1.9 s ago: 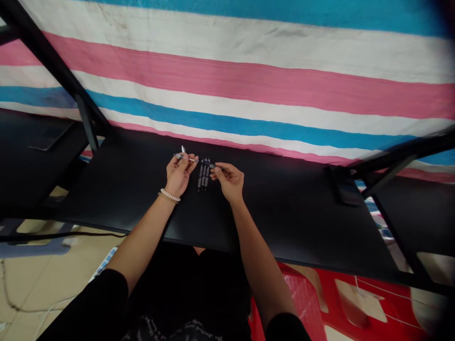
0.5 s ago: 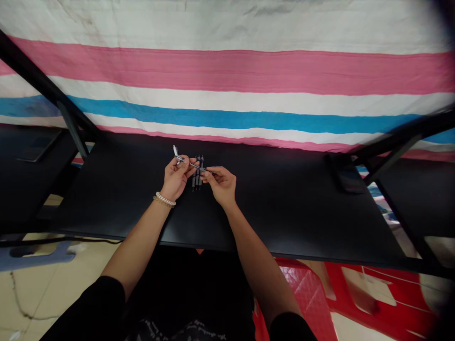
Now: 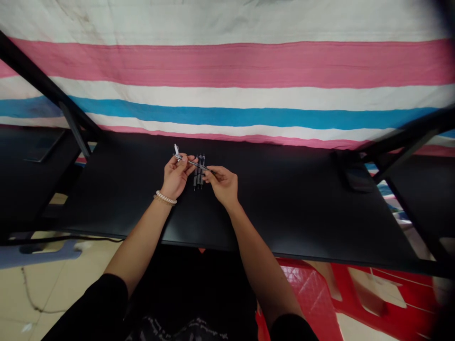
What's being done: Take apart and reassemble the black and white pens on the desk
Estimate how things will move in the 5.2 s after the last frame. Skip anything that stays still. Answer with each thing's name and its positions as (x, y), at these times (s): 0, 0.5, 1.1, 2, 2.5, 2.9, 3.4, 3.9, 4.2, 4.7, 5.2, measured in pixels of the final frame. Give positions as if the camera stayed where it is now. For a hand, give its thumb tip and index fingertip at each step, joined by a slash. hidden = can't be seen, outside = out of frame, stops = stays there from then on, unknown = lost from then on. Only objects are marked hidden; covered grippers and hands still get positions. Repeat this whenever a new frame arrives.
black pen: (196, 165) (193, 164) (193, 164) (173, 175) (162, 169) (167, 161) (173, 152) stops
black pen: (203, 171) (203, 171) (203, 171) (203, 171) (203, 171) (203, 171) (206, 169) (213, 162) (194, 167) (196, 164) (196, 164)
left hand: (188, 156)/(186, 157) (187, 155)/(185, 156) (188, 156)/(185, 157) (156, 154)/(163, 163) (139, 147)/(152, 158) unknown
right hand: (205, 169)/(206, 169) (206, 169)/(206, 173) (207, 170)/(205, 173) (212, 166)/(207, 178) (209, 169)/(206, 178) (200, 184)/(200, 181) (207, 183)/(203, 183) (210, 172)/(212, 168) (200, 176)/(199, 173) (203, 171)/(199, 169) (207, 169)/(204, 165)

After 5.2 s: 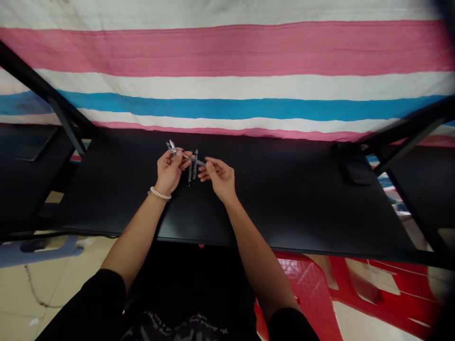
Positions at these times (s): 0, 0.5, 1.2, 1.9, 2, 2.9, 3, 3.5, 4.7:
black pen: (192, 159) (191, 160) (192, 160) (190, 161) (190, 160) (172, 171) (172, 171) (164, 168) (165, 145)
black pen: (195, 167) (195, 167) (195, 167) (195, 167) (195, 167) (195, 167) (195, 167) (195, 167) (204, 161)
left hand: (182, 150)/(182, 151) (181, 149)/(181, 151) (182, 149)/(181, 151) (180, 149)/(181, 151) (180, 148)/(181, 151) (153, 144)/(158, 166) (152, 145)/(157, 166) (144, 144)/(150, 164) (160, 146)/(159, 148)
right hand: (204, 164)/(201, 160) (198, 170)/(200, 159) (202, 165)/(202, 163) (200, 167)/(199, 170) (200, 168)/(198, 171) (202, 167)/(200, 176) (201, 167)/(200, 176) (199, 168)/(201, 180) (204, 171)/(204, 166)

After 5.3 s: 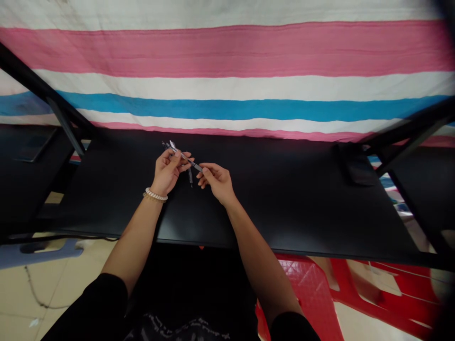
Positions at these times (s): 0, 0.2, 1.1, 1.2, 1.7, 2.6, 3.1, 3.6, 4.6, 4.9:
black pen: (191, 162) (192, 163) (194, 161) (193, 160) (194, 161) (182, 156) (196, 164) stops
left hand: (182, 152)/(181, 153) (185, 153)/(186, 153) (182, 150)/(182, 153) (181, 150)/(182, 153) (180, 150)/(181, 152) (173, 147)/(174, 152) (192, 155)/(191, 156) (181, 150)/(182, 153) stops
right hand: (201, 168)/(198, 168) (202, 166)/(198, 174) (201, 169)/(203, 162) (204, 165)/(202, 163) (201, 169)/(206, 162) (206, 163)/(205, 167) (200, 168)/(205, 168) (203, 166)/(204, 166) (205, 163)/(201, 178) (200, 168)/(201, 167)

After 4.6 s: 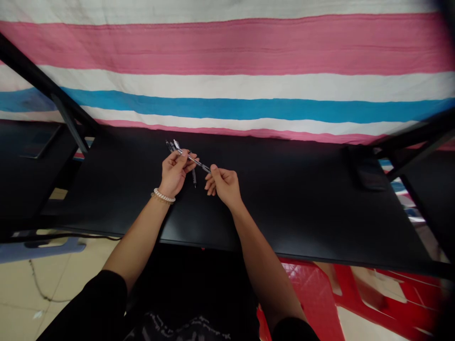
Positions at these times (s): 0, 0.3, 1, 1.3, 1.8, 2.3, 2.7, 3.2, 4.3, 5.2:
black pen: (197, 162) (197, 162) (197, 162) (197, 161) (195, 164) (188, 165) (177, 172) (162, 166) hidden (166, 148)
black pen: (194, 172) (194, 172) (194, 172) (194, 172) (194, 172) (194, 172) (194, 172) (194, 172) (197, 157) (198, 162)
left hand: (188, 150)/(188, 153) (186, 149)/(186, 152) (185, 149)/(186, 152) (186, 150)/(186, 152) (187, 151)/(187, 152) (178, 144)/(183, 148) (158, 145)/(167, 161) (135, 144)/(148, 150) (174, 146)/(177, 145) (184, 149)/(191, 151)
right hand: (210, 164)/(205, 178) (204, 169)/(205, 167) (208, 165)/(205, 173) (210, 165)/(206, 174) (205, 168)/(203, 179) (204, 168)/(202, 182) (204, 168)/(203, 179) (202, 170)/(202, 172) (212, 163)/(213, 167) (211, 161)/(206, 178)

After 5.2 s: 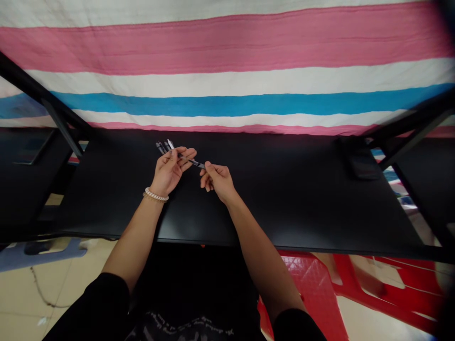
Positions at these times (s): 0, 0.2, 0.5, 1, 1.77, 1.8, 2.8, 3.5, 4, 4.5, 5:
left hand: (177, 148)/(185, 150) (177, 147)/(183, 152) (176, 147)/(181, 153) (173, 146)/(178, 150) (165, 144)/(171, 148) (163, 143)/(169, 148) (173, 145)/(177, 150) stops
right hand: (205, 159)/(201, 175) (201, 163)/(199, 176) (198, 169)/(195, 172) (203, 163)/(200, 164) (209, 160)/(207, 160) (209, 160)/(208, 160) (202, 163)/(200, 166) (204, 161)/(202, 176) (200, 165)/(199, 171) (199, 166)/(199, 167) (197, 169)/(197, 179)

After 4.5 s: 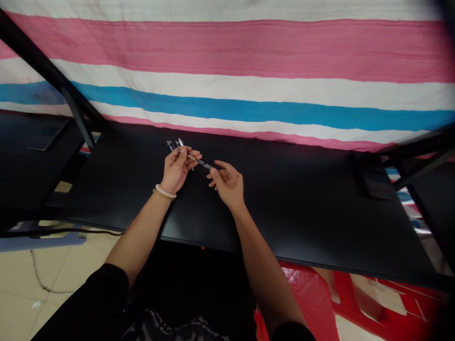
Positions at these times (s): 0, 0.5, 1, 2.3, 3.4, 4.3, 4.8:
white pen: (182, 145) (182, 145) (182, 145) (182, 145) (197, 149) (207, 165) (207, 169)
black pen: (200, 162) (198, 165) (183, 171) (164, 161) hidden hidden hidden
left hand: (186, 145)/(190, 150) (185, 144)/(189, 150) (170, 143)/(177, 156) (142, 141)/(152, 141) (194, 160)/(192, 147) (214, 170)/(211, 160) (216, 171)/(215, 168)
right hand: (210, 168)/(208, 169) (208, 170)/(205, 180) (198, 177)/(199, 185) (207, 170)/(204, 181) (204, 173)/(205, 181) unknown

